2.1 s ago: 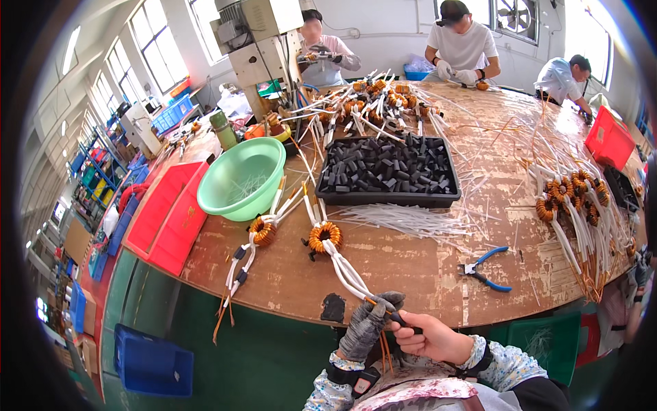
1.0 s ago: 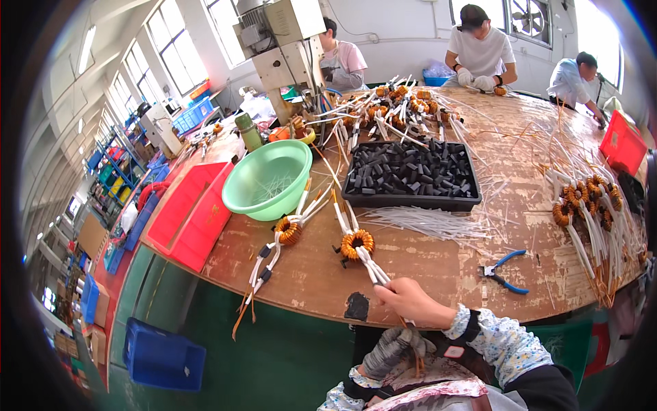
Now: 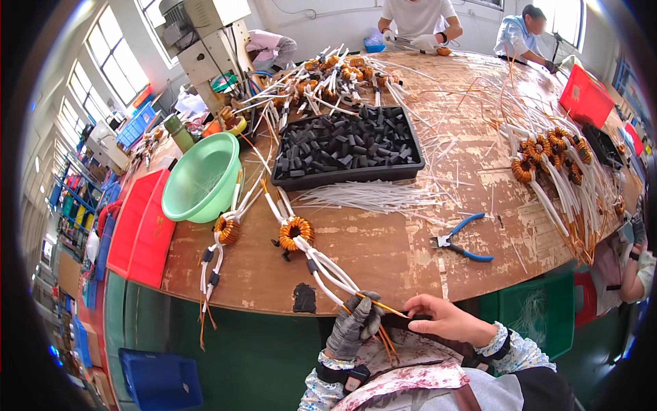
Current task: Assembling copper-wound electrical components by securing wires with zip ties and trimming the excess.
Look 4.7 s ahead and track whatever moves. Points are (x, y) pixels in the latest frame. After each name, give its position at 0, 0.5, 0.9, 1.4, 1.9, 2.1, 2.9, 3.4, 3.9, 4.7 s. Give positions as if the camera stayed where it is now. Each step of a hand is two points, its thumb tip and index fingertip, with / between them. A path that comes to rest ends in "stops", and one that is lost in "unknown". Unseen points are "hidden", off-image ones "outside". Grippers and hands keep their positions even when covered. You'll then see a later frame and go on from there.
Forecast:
short black sleeve: (312, 266) (312, 266) (313, 265) (313, 266) (309, 266) (306, 268) (300, 263) stops
short black sleeve: (401, 293) (413, 317) (404, 316) (388, 311) (355, 294) (348, 294) hidden hidden hidden hidden
left hand: (365, 301)/(377, 296) (365, 302)/(376, 296) (367, 299)/(379, 295) (366, 299)/(377, 294) (362, 314)/(385, 315) (370, 313)/(385, 319) (296, 309)/(332, 285) (266, 330)/(322, 302) (306, 374)/(318, 348) (390, 320)/(392, 326)
right hand: (411, 324)/(406, 314) (417, 315)/(407, 307) (413, 315)/(400, 307) (401, 308)/(391, 315) (352, 302)/(363, 295) (347, 298)/(354, 305) (357, 338)/(356, 327) (385, 251)/(376, 248) (394, 163)/(395, 158) (415, 188)/(408, 203)

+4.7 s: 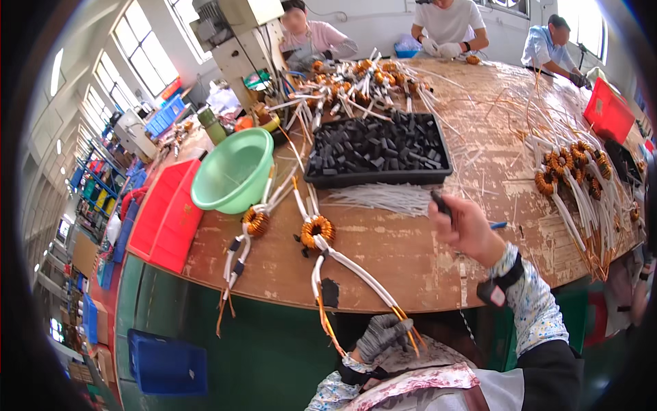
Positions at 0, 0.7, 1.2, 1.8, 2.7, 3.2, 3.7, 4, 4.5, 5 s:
short black sleeve: (439, 202) (450, 348) (447, 351) (439, 342) (394, 310) (380, 302) (382, 296) (370, 283) (352, 264) (354, 265)
short black sleeve: hidden hidden hidden hidden hidden hidden hidden hidden (448, 336) (443, 351)
left hand: (410, 322)/(411, 328) (420, 324)/(419, 313) (421, 324)/(420, 316) (419, 326)/(417, 316) (412, 348)/(421, 343) (408, 347)/(415, 342) (414, 347)/(418, 345) (415, 352)/(421, 350) (419, 328)/(427, 325) (424, 329)/(429, 321)
right hand: (446, 193)/(439, 207) (457, 349)/(452, 362) (454, 350)/(446, 365) (444, 339)/(435, 357) (390, 319)/(403, 322) (380, 309)/(389, 321) (385, 295)/(389, 313) (360, 263)/(374, 269) (445, 346)/(443, 333) (440, 363)/(441, 365)

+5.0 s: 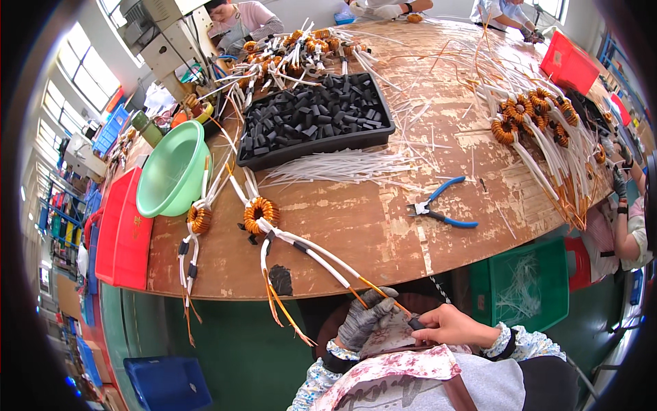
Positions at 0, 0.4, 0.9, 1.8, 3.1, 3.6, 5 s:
short black sleeve: (416, 323) (414, 315) (411, 313) (399, 312) (382, 318) (378, 310) (345, 282)
left hand: (390, 302)/(394, 293) (390, 301)/(393, 294) (389, 303)/(392, 298) (371, 294)/(384, 298) (368, 301)/(372, 301) (359, 296)/(370, 289) (377, 313)/(383, 304)
right hand: (416, 336)/(418, 337) (413, 324)/(413, 334) (414, 315)/(413, 330) (403, 311)/(398, 326) (387, 311)/(378, 324) (383, 305)/(372, 316) (349, 294)/(369, 293)

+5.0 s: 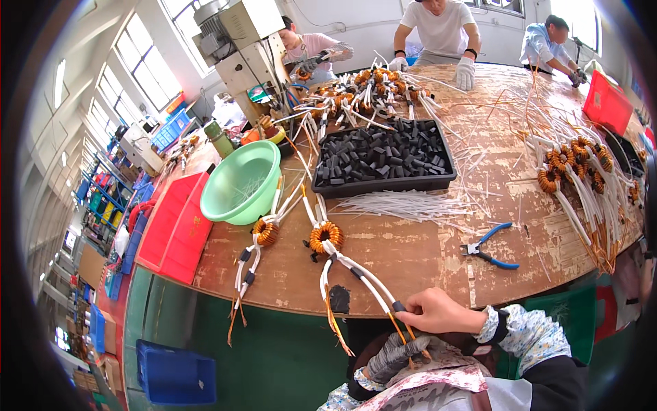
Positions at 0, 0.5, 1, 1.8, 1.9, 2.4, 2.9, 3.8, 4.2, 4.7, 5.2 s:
copper toroid coil with white leads: (326, 238) (328, 241) (330, 241) (332, 242) (333, 242) (354, 250) (365, 257) (357, 271) (357, 274) (351, 274) (351, 275)
short black sleeve: (334, 257) (336, 259) (336, 259) (342, 260) (343, 260) (372, 265) hidden hidden hidden (381, 307) (376, 308)
short black sleeve: (356, 272) (359, 274) (362, 271) (373, 280) (376, 279) (411, 277) (422, 286) hidden hidden (407, 308) (404, 309)
short black sleeve: (398, 307) hidden hidden (376, 273) (380, 272) (413, 272) (423, 278) hidden hidden (410, 302) (407, 302)
left hand: (422, 338)/(427, 332) (423, 345)/(436, 345) (429, 346)/(441, 352) (439, 343)/(445, 352) (441, 345)/(445, 351) (392, 336)/(401, 331) (369, 276)/(396, 268) (376, 309)/(386, 302) (378, 312)/(387, 304) (366, 302)/(386, 297) (363, 294)/(384, 290)
right hand: (401, 318)/(417, 319) (394, 307)/(402, 304) (387, 273)/(390, 293) (378, 276)/(377, 285) (383, 285)/(384, 290) (421, 277)/(426, 283) (412, 351)/(432, 338) (383, 300)/(380, 293) (386, 303)/(384, 297) (602, 222)/(564, 235) (624, 256)/(609, 252)

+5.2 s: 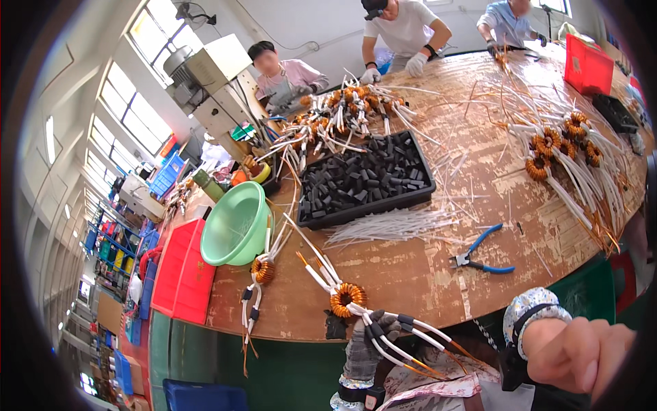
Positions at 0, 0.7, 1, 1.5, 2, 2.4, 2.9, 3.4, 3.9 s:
short black sleeve: (377, 329) (385, 327) (385, 328) (388, 328) stops
short black sleeve: (371, 333) (380, 331) stops
white zip tie: hidden hidden hidden (401, 268) (391, 270) (384, 271) (391, 286) (397, 294) (391, 295)
left hand: (361, 317)/(383, 310) (371, 319)/(391, 311) (367, 320)/(390, 311) (371, 323)/(395, 314) (369, 324)/(390, 314) (373, 323)/(393, 311) (372, 324)/(383, 317) (374, 330)/(384, 328) (375, 332)/(376, 324)
right hand: (617, 275)/(597, 273) (419, 231)/(416, 227) (416, 222)/(416, 223) (400, 238)/(397, 243) (424, 274)/(419, 272) (401, 262)/(398, 255) (386, 297)/(388, 294) (392, 303)/(385, 304) (387, 298)/(380, 301)

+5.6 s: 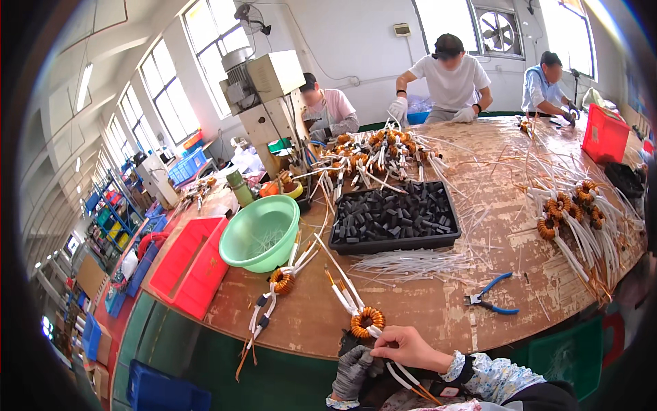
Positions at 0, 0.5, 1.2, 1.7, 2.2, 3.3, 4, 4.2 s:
white zip tie: (372, 350) (372, 349) (383, 345) (363, 349) (354, 344) (361, 345) stops
white zip tie: hidden hidden hidden hidden hidden hidden (418, 328) (395, 350)
left hand: (370, 354)/(375, 356) (358, 352)/(365, 354) (360, 353)/(370, 355) (401, 375)/(408, 380) (396, 375)/(406, 380) (392, 358)/(405, 347) (388, 357)/(396, 354) (372, 361)/(378, 364)
right hand: (376, 352)/(378, 348) (391, 344)/(389, 341) (387, 354)/(390, 358) (388, 359)/(397, 364) (384, 349)/(392, 358) (417, 306)/(414, 301) (405, 345)/(402, 341) (406, 344)/(398, 343)

